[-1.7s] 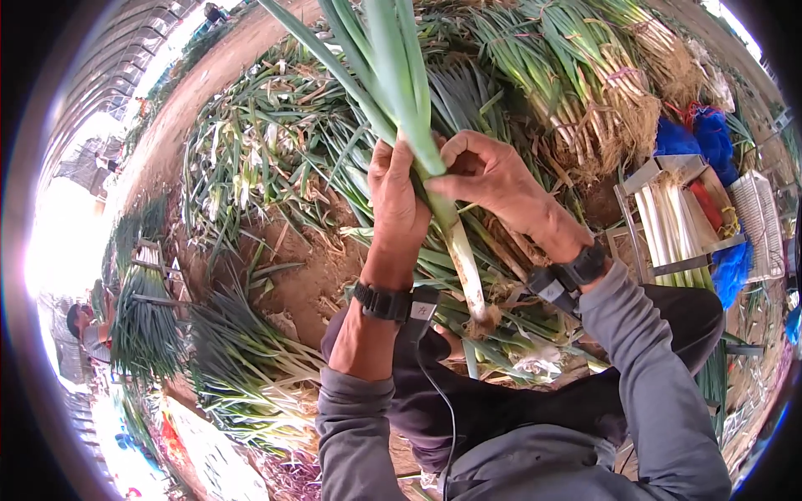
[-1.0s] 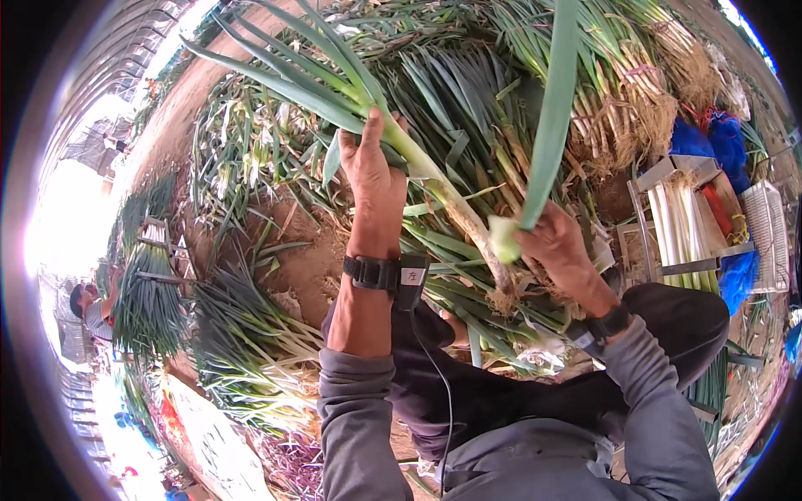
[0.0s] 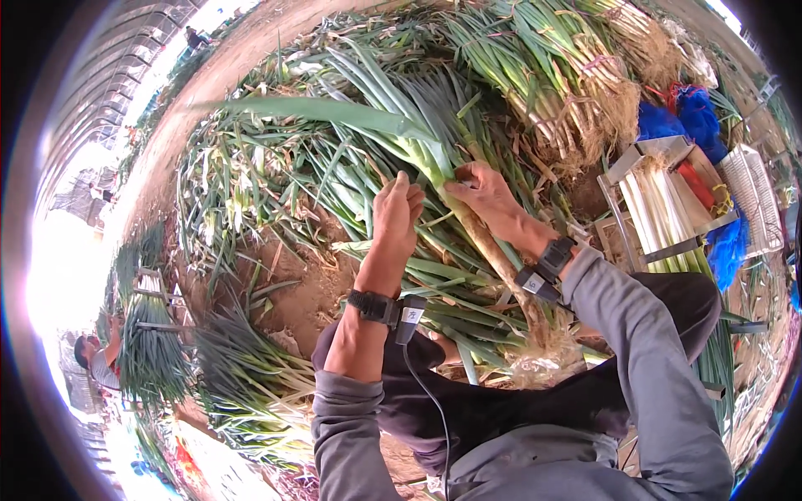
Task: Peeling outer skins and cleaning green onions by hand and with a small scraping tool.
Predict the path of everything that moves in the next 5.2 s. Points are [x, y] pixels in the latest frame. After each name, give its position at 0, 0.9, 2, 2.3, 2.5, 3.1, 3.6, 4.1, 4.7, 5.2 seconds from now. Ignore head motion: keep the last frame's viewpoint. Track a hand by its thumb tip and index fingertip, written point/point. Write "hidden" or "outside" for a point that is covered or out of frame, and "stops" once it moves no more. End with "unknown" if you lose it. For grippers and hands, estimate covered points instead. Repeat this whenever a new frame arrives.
thick green onion with long white stalk: [454, 198] [404, 200] [385, 206] [385, 205] [386, 204] [367, 201] [397, 194] [366, 198] [351, 178] [349, 185]
left hand: [409, 169]/[421, 172] [370, 144]/[368, 134] [349, 148]/[345, 125] [351, 143]/[336, 120] [347, 146]/[341, 130] [316, 152]/[332, 141] [384, 152]/[362, 125] [346, 141]/[324, 120] [321, 145]/[297, 130] [312, 157]/[316, 132]
right hand: [454, 184]/[456, 176] [483, 222]/[482, 222] [418, 228]/[421, 220] [470, 258]/[469, 252] [470, 225]/[465, 202] [530, 253]/[526, 245] [422, 255]/[419, 242] [469, 298]/[473, 294] [438, 255]/[438, 234] [425, 249]/[429, 233]

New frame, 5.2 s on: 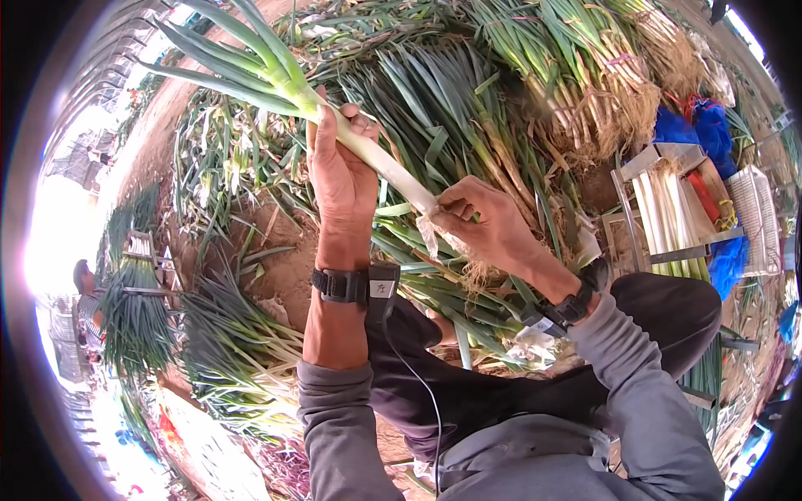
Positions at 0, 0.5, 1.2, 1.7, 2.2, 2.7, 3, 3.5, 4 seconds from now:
thick green onion with long white stalk: [361, 145] [374, 148] [384, 152] [373, 158] [368, 163] [336, 175] [328, 194] [342, 159] [350, 167]
left hand: [324, 110]/[329, 86] [338, 105]/[342, 86] [361, 107]/[360, 100] [332, 109]/[325, 103] [330, 120]/[306, 114] [275, 149]/[276, 149] [277, 160]/[275, 159] [267, 154]/[250, 152] [290, 152]/[286, 150]
right hand: [438, 223]/[442, 205] [434, 222]/[439, 210] [445, 231]/[446, 217] [480, 252]/[481, 244] [517, 327]/[514, 317] [466, 257]/[472, 242] [476, 293]/[479, 282] [554, 294]/[556, 262] [453, 243]/[443, 207]

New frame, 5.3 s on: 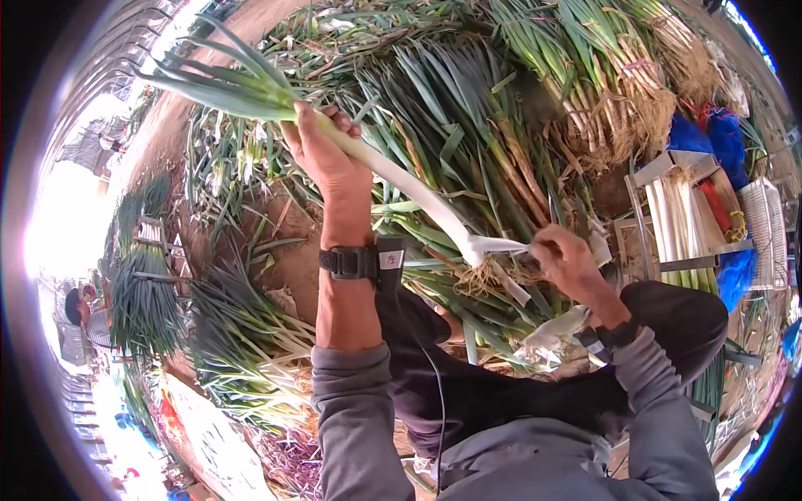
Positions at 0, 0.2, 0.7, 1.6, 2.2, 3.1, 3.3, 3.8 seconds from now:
thick green onion with long white stalk: [363, 153] [365, 153] [364, 161] [672, 114] [747, 281] [709, 269] [699, 253] hidden
left hand: [304, 100]/[301, 96] [293, 107]/[292, 100] [275, 119]/[301, 116] [537, 140]/[545, 141] [549, 147]/[552, 144] [568, 176]/[567, 180] [566, 179]/[564, 177] [457, 134]/[469, 133]
right hand: [536, 250]/[540, 247] [571, 259]/[576, 256] [521, 259]/[517, 249] [663, 109]/[658, 106] [748, 292]/[748, 290] [710, 278]/[716, 273] [710, 281]/[713, 276] [602, 174]/[600, 160]

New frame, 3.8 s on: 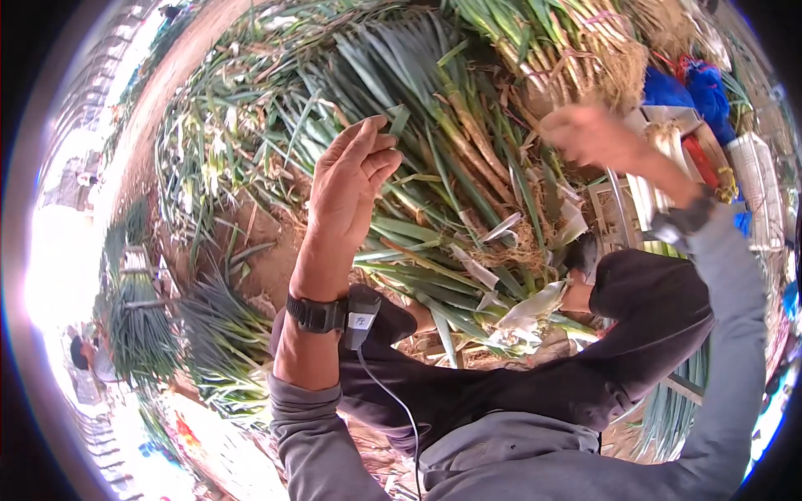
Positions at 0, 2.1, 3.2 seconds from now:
bunch of onion leaves and peeled skins: hidden [354, 113] [225, 111]
left hand: [364, 130]/[382, 124] [281, 185]/[291, 180] [229, 244]/[245, 229]
right hand: [553, 143]/[553, 126] [356, 105]/[327, 85] [214, 76]/[210, 53]

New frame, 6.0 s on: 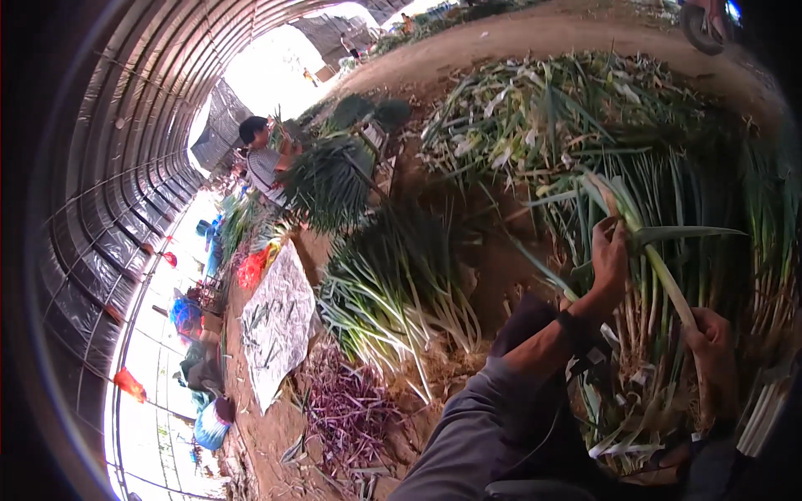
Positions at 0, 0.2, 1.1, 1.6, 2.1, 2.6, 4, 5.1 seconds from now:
slender green onion with bent leaf: [652, 254] [668, 232] [648, 234] [667, 263] [634, 253] [623, 242] [651, 252] [628, 247]
left hand: [616, 217]/[612, 214] [631, 202]/[635, 206] [643, 195]/[647, 195] [666, 211]/[667, 206] [636, 193]/[635, 196] [607, 196]/[618, 191] [651, 214]/[654, 217] [615, 179]/[618, 176]
right hand: [687, 329]/[680, 317] [688, 322]/[684, 304] [657, 323]/[668, 298] [675, 249]/[672, 241] [678, 312]/[679, 308] [641, 277]/[647, 260] [650, 278]/[656, 268] [642, 320]/[645, 315]

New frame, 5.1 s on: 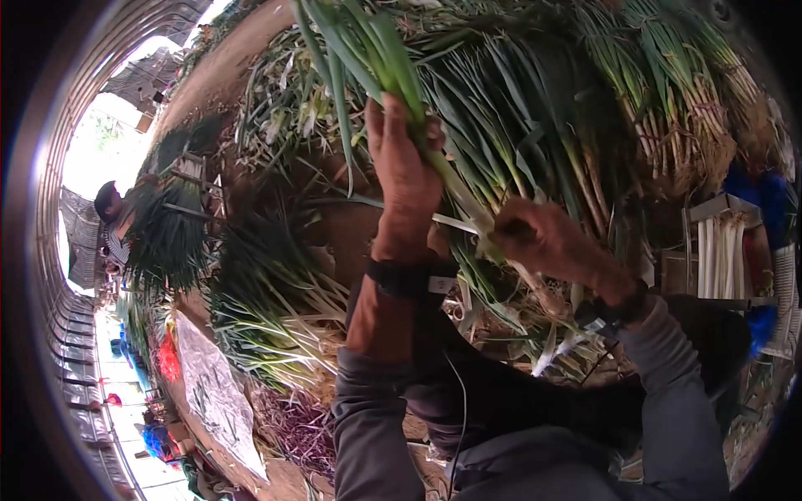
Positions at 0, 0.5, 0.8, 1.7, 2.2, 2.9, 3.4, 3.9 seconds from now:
slender green onion with bent leaf: [439, 165] [415, 164] [404, 159] [371, 165] [379, 154] [423, 133] [458, 132] [459, 140]
left hand: [385, 95]/[396, 90] [362, 93]/[362, 86] [330, 103]/[332, 99] [318, 129]/[333, 127] [324, 119]/[342, 118] [374, 91]/[380, 90] [437, 95]/[427, 90] [430, 99]/[430, 95]
right hand: [501, 240]/[503, 232] [540, 318]/[541, 309] [524, 255]/[525, 239] [529, 293]/[534, 287] [527, 270]/[533, 237] [525, 220]/[525, 209] [494, 178]/[497, 174] [485, 183]/[494, 185]

